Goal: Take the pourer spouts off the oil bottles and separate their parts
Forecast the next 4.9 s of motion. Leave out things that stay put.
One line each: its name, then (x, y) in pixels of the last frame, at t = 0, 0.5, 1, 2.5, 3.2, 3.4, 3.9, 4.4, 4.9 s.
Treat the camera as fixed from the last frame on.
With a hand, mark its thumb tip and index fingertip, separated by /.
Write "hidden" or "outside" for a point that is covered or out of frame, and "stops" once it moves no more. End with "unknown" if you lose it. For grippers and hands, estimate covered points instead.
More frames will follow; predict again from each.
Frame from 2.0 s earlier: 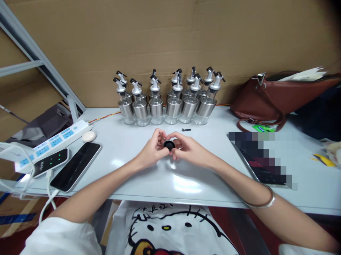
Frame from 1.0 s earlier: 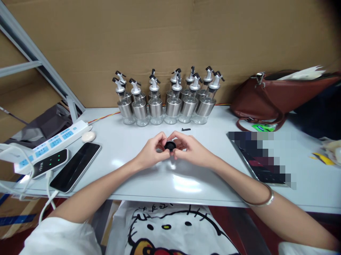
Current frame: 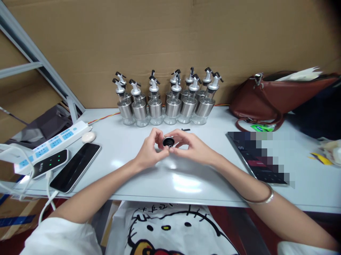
silver pourer spout with black stopper: (168, 142) (170, 137) (172, 139) (173, 138) (173, 139) (175, 141) (175, 143) (181, 143) (182, 148)
small black spout lever: (185, 130) (185, 130) (185, 130) (173, 130) (174, 130) (176, 132) (176, 132) (177, 134) (176, 141)
left hand: (168, 149)/(161, 141) (172, 146)/(171, 133) (172, 149)/(178, 139) (173, 148)/(177, 139) (174, 149)/(176, 139) (176, 151)/(177, 141) (174, 152)/(177, 142) (175, 152)/(177, 137) (173, 146)/(174, 141)
right hand: (169, 151)/(164, 141) (171, 145)/(176, 140) (194, 128)/(189, 128) (176, 134)/(177, 133) (176, 133)/(179, 135) (179, 132)/(177, 133) (176, 133)/(173, 136) (175, 132)/(175, 143) (172, 132)/(175, 149)

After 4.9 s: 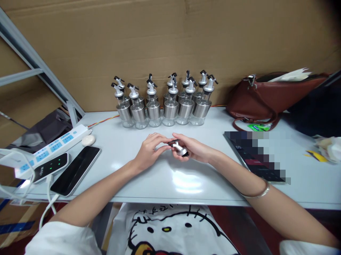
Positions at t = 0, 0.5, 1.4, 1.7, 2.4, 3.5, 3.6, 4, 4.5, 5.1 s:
small black spout lever: (173, 142) (175, 145) (174, 145) (173, 147) (171, 145) (171, 150) (171, 150) (171, 149) (172, 151) (172, 147)
left hand: (171, 147)/(172, 142) (173, 152)/(175, 146) (173, 149)/(174, 149) (172, 149)/(174, 151) (172, 149)/(166, 155) (173, 154)/(171, 157) (172, 153)/(170, 157) (172, 153)/(168, 159) (174, 155)/(169, 160) (174, 154)/(166, 159)
right hand: (170, 134)/(173, 150) (172, 138)/(173, 147) (175, 140)/(174, 143) (173, 139)/(175, 144) (171, 137)/(175, 141) (168, 142)/(173, 143) (168, 142)/(174, 143) (171, 142)/(174, 144) (175, 148)/(176, 141) (175, 133)/(178, 139)

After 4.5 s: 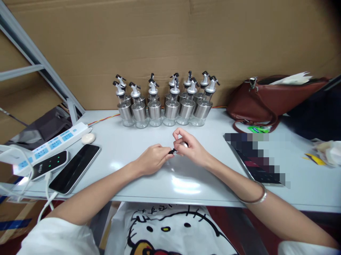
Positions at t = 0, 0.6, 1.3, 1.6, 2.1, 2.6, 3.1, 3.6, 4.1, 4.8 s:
silver pourer spout with black stopper: (180, 147) (181, 147) (177, 149) (177, 149) (178, 149) (179, 148) (179, 145) (182, 134) (181, 136) (187, 121)
small black spout lever: (172, 151) (173, 147) (172, 150) (172, 151) (173, 150) (172, 147) (174, 142) (175, 131) (174, 133) (189, 114)
left hand: (174, 155)/(169, 160) (174, 154)/(166, 159) (172, 155)/(170, 156) (173, 156)/(170, 158) (172, 155)/(166, 159) (173, 151)/(166, 159) (172, 141)/(169, 154) (115, 87)/(109, 79) (135, 88)/(139, 86) unknown
right hand: (175, 148)/(177, 141) (175, 133)/(179, 139) (169, 144)/(175, 143) (172, 147)/(175, 142) (175, 146)/(178, 140) (171, 138)/(177, 139) (171, 136)/(176, 138) (179, 124)/(180, 130) (179, 124)/(179, 132) (193, 119)/(198, 121)

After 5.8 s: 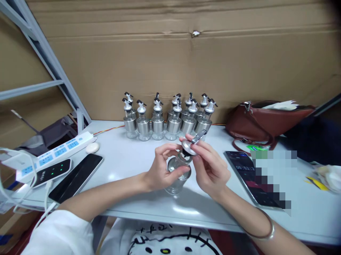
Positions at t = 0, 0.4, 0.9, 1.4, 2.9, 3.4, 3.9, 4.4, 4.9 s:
silver pourer spout with black stopper: (189, 147) (187, 150) (188, 155) (187, 159) (141, 108) stops
small black spout lever: (199, 136) (191, 138) (191, 147) (189, 150) (140, 102) stops
glass oil bottle with steel sleeve: (177, 174) (179, 178) (183, 183) (188, 183) (144, 126) stops
steel-sleeved oil bottle with spout: (143, 126) (143, 126) (143, 126) (143, 126) (144, 111) stops
left hand: (188, 171)/(179, 148) (188, 173)/(184, 144) (188, 181)/(185, 154) (189, 186)/(184, 161) (142, 135)/(141, 119) (153, 138)/(163, 126) (154, 127)/(157, 120) (113, 108)/(130, 110) (121, 108)/(134, 113)
right hand: (194, 157)/(192, 147) (184, 167)/(189, 150) (180, 175)/(187, 162) (182, 179)/(189, 165) (190, 157)/(190, 145) (173, 144)/(169, 137) (178, 124)/(175, 123) (228, 106)/(205, 111) (215, 108)/(196, 116)

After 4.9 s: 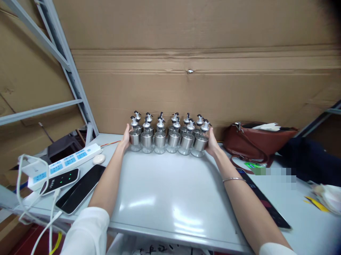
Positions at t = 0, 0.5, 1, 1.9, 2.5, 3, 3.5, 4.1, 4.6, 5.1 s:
glass oil bottle with steel sleeve: (135, 140) (135, 140) (135, 140) (173, 180) (174, 183) (175, 187) (175, 189) (174, 186) stops
silver pourer spout with black stopper: (134, 123) (134, 123) (134, 125) (177, 158) (178, 158) (180, 161) (179, 162) (178, 157) (177, 155) (182, 152)
small black spout lever: (132, 118) (132, 118) (133, 120) (177, 148) (179, 150) (181, 155) (180, 156) (179, 146) (177, 143) (178, 143)
left hand: (128, 123)/(139, 128) (115, 115)/(121, 113) (137, 128)/(139, 122) (178, 159)/(185, 159) (177, 161)/(182, 163) (178, 165)/(183, 166) (177, 165)/(182, 168) (177, 163)/(185, 165) (175, 163)/(186, 160) (192, 181)/(185, 166)
right hand: (211, 126)/(195, 133) (236, 118)/(229, 117) (248, 98)/(229, 108) (183, 159)/(184, 160) (176, 157)/(181, 161) (179, 159)/(186, 166) (181, 158)/(188, 167) (170, 153)/(183, 157) (171, 153)/(180, 155) (177, 146)/(179, 149)

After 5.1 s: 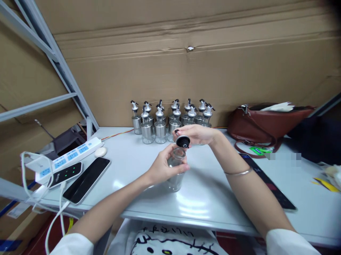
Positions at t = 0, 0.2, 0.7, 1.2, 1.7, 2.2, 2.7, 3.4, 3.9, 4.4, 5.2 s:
glass oil bottle with steel sleeve: (176, 173) (179, 171) (133, 135) (135, 130) stops
silver pourer spout with black stopper: (182, 140) (197, 127) (210, 113) (194, 124) (167, 152) (167, 154) (166, 152) (164, 152) (167, 157) (171, 159) (168, 155)
small black spout lever: (177, 131) (192, 118) (209, 102) (195, 112) (172, 142) (172, 148) (173, 146) (185, 150) stops
left hand: (193, 169)/(185, 154) (188, 168)/(183, 153) (137, 121)/(127, 114) (137, 120)/(132, 114) (164, 139)/(159, 129) (177, 158)/(170, 154) (172, 152)/(170, 160) (167, 152)/(167, 159) (171, 163)/(167, 162) (175, 166)/(168, 165) (175, 156)/(169, 159)
right hand: (175, 135)/(179, 138) (188, 121)/(193, 126) (203, 104)/(209, 112) (191, 117)/(193, 121) (164, 146)/(166, 143) (173, 154)/(166, 147) (175, 149)/(167, 146) (187, 151)/(183, 152) (174, 147)/(173, 153) (174, 152)/(182, 160) (194, 166)/(192, 165)

